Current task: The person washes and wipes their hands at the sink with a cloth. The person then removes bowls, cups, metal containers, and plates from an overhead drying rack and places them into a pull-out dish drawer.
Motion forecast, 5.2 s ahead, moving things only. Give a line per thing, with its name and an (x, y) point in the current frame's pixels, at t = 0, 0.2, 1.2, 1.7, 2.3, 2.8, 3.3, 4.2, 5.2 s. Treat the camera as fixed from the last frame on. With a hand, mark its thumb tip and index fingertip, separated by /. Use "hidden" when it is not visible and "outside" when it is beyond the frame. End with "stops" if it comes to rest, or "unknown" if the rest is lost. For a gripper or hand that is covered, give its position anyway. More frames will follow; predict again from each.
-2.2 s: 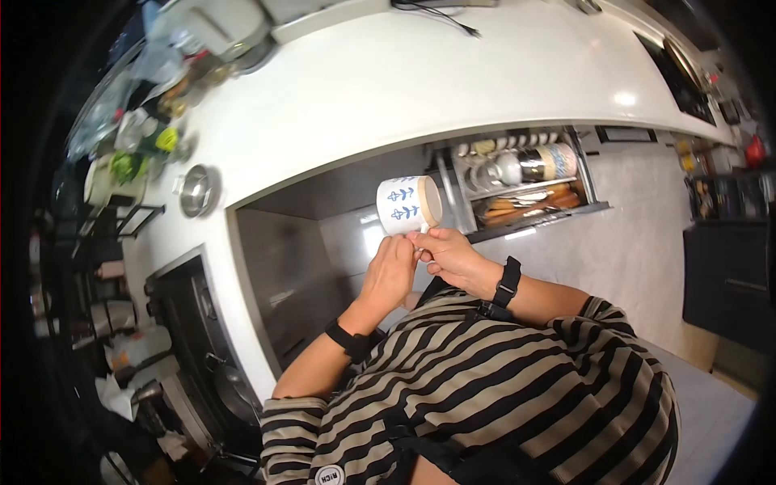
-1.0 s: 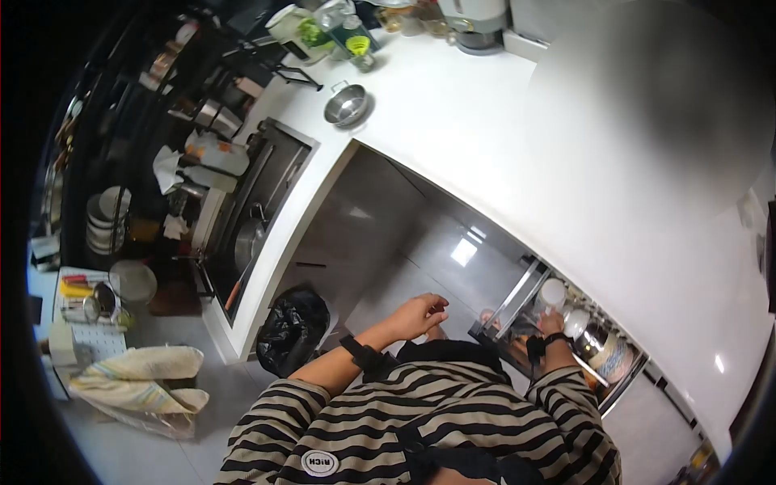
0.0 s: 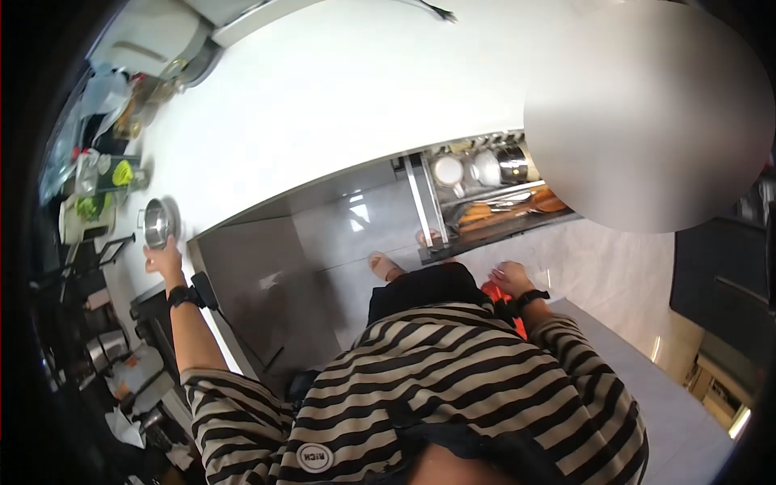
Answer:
pull-out dish drawer with plate rack: hidden hidden hidden hidden hidden (491, 170) (469, 158) (479, 180) (476, 185)
left hand: (169, 235)/(144, 246) (210, 236)/(180, 238) (315, 351)/(291, 344) unknown
right hand: (494, 270)/(497, 269) (488, 246)/(489, 243) (440, 193)/(441, 195) unknown

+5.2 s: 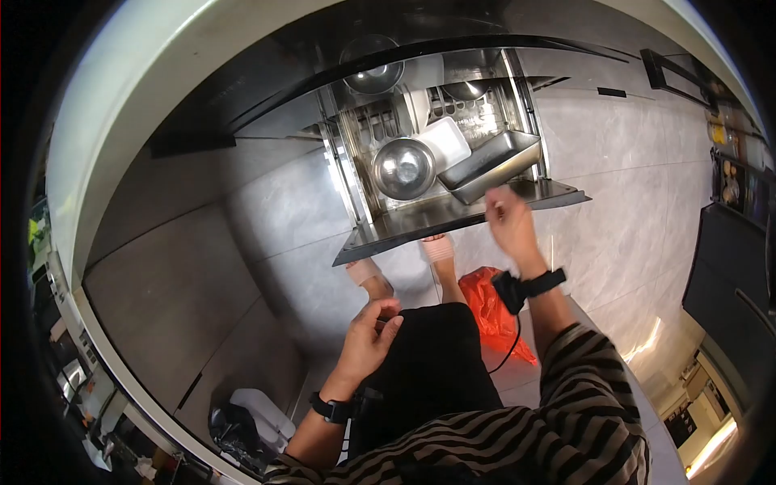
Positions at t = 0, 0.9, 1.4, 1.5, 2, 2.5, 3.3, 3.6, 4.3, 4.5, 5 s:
round stainless steel plate: (467, 89) (466, 89) (469, 132) (449, 177) (387, 248) (385, 253) hidden hidden hidden hidden hidden
rectangular steel tray: (490, 166) (490, 166) (490, 166) (490, 166) (491, 165) (486, 183) hidden hidden hidden hidden hidden
left hand: (401, 319)/(397, 305) (370, 254)/(370, 246) (417, 178)/(411, 179) (419, 180)/(418, 184) (364, 254)/(361, 243) (358, 262)/(357, 249) unknown
right hand: (490, 206)/(489, 195) (469, 90)/(470, 91) (484, 155)/(481, 156) (477, 196)/(475, 188) (488, 178)/(497, 170) (482, 192)/(492, 181) (615, 333)/(621, 307) outside/(266, 446) unknown

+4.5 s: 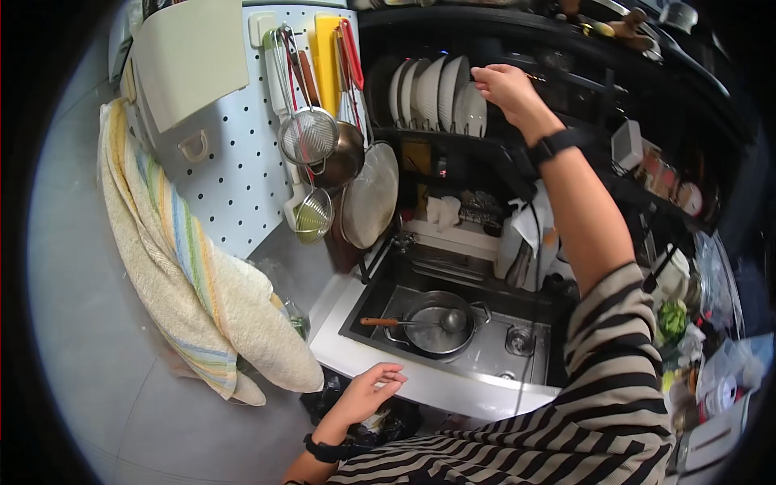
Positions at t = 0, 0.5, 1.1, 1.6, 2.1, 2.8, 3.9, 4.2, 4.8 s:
bowl with blue radial stripes: (458, 92) (460, 73) (479, 80) (484, 91) (518, 294) outside outside outside outside
white ribbed bowl with blue wave pattern: (433, 92) (437, 83) (456, 86) (486, 64) (580, 232) hidden hidden hidden hidden
left hand: (399, 385)/(401, 370) (381, 383)/(378, 369) (377, 384)/(373, 371) (400, 379)/(397, 364) (473, 245)/(494, 233) outside unknown
right hand: (471, 71)/(473, 79) (427, 82)/(446, 82) (469, 64)/(475, 71) (535, 70)/(522, 64) (644, 234)/(625, 218) outside outside outside outside

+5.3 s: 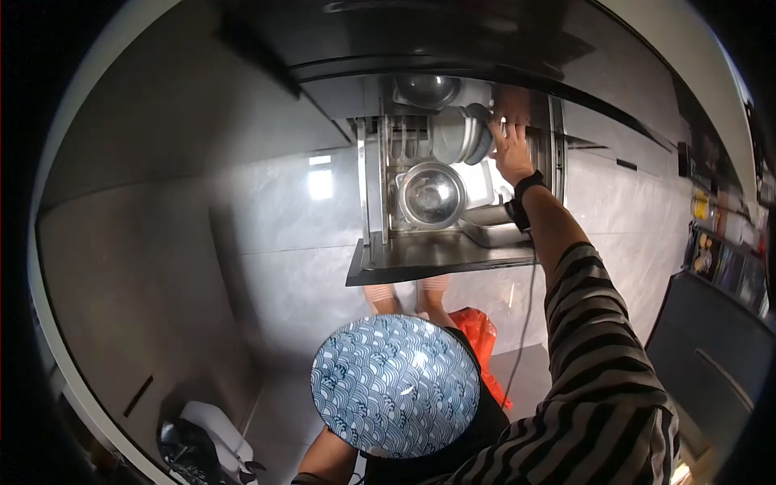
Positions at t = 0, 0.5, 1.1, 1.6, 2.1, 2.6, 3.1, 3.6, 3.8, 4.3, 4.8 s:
rectangular steel tray: (497, 226) (497, 226) (497, 226) (497, 226) (520, 242) (514, 250) (532, 235) (544, 238) (579, 241) hidden hidden
bowl with blue radial stripes: (480, 133) (501, 143) (522, 136) (532, 144) (532, 144) (532, 144) (532, 144) (532, 144) (532, 144) hidden hidden
white ribbed bowl with blue wave pattern: hidden hidden hidden (509, 278) (590, 201) (545, 151) (532, 135) (552, 143) (552, 143) hidden hidden
right hand: (493, 150)/(489, 123) (512, 157)/(534, 139) (508, 144)/(524, 119) (574, 257)/(520, 250) (602, 218)/(594, 216) (546, 160)/(563, 151) (516, 133)/(543, 122) (564, 154)/(568, 143) (605, 232)/(593, 220) unknown

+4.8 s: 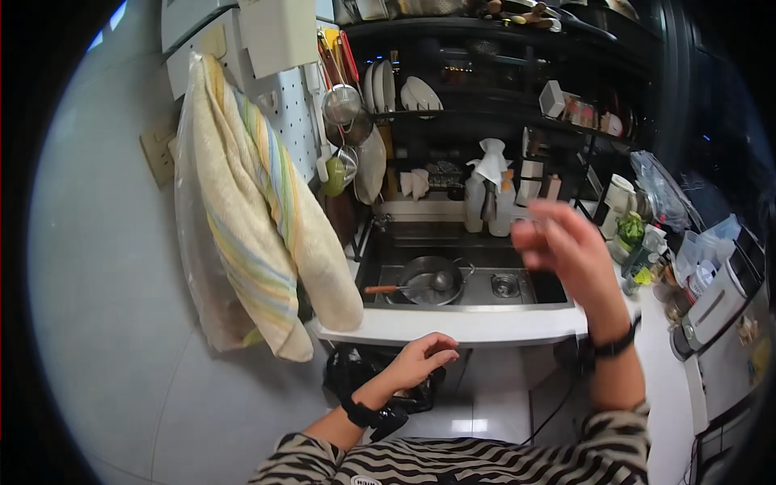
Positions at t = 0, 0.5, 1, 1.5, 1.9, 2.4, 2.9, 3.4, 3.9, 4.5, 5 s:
white plate with large beige flowers: (386, 86) (387, 84) (387, 72) (394, 85) (417, 71) (516, 175) (617, 431) outside hidden hidden hidden
white plate with small floral accents: (371, 89) (371, 89) (371, 89) (377, 87) (415, 57) (534, 172) (554, 459) outside outside outside outside
left hand: (452, 356)/(457, 347) (413, 294)/(413, 288) (405, 278)/(403, 274) (405, 278)/(403, 274) (430, 258)/(429, 253) (458, 207)/(510, 227) (585, 402)/(593, 412) outside outside outside outside
right hand: (550, 226)/(533, 211) (381, 70)/(392, 64) (361, 74)/(375, 69) (387, 59)/(393, 67) (445, 40)/(440, 44) (551, 204)/(558, 205) (589, 479)/(597, 466) unknown

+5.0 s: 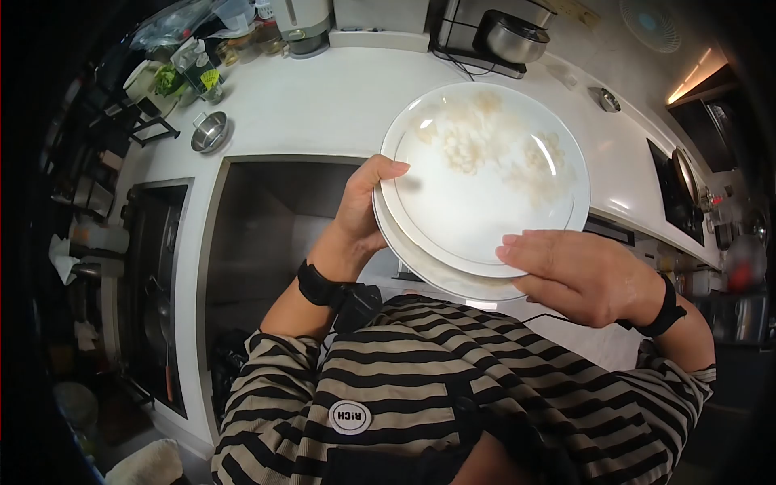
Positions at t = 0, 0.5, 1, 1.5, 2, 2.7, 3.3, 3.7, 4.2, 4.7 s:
white plate with large beige flowers: (485, 179) (497, 179) (488, 199) (560, 210) (478, 247) (433, 224) (438, 219) (440, 217) (425, 216) (425, 216)
white plate with small floral accents: (451, 276) (462, 285) (411, 217) (423, 198) (394, 249) (385, 285) (388, 298) (394, 295) (392, 275) (430, 247)
left hand: (398, 164)/(440, 157) (403, 162)/(446, 154) (422, 177)/(443, 171) (379, 196)/(392, 190) (370, 258)/(370, 249) (369, 295)/(365, 290) (372, 312)/(369, 307) (379, 310)/(375, 305) (378, 287)/(377, 285) (405, 268)/(400, 268)
right hand: (538, 295)/(532, 278) (545, 295)/(542, 271) (537, 186)/(532, 187) (587, 240)/(579, 220) (500, 263)/(502, 250) (448, 227)/(448, 229) (446, 217)/(452, 218) (448, 216)/(453, 215) (427, 235)/(438, 230) (444, 248)/(445, 248)

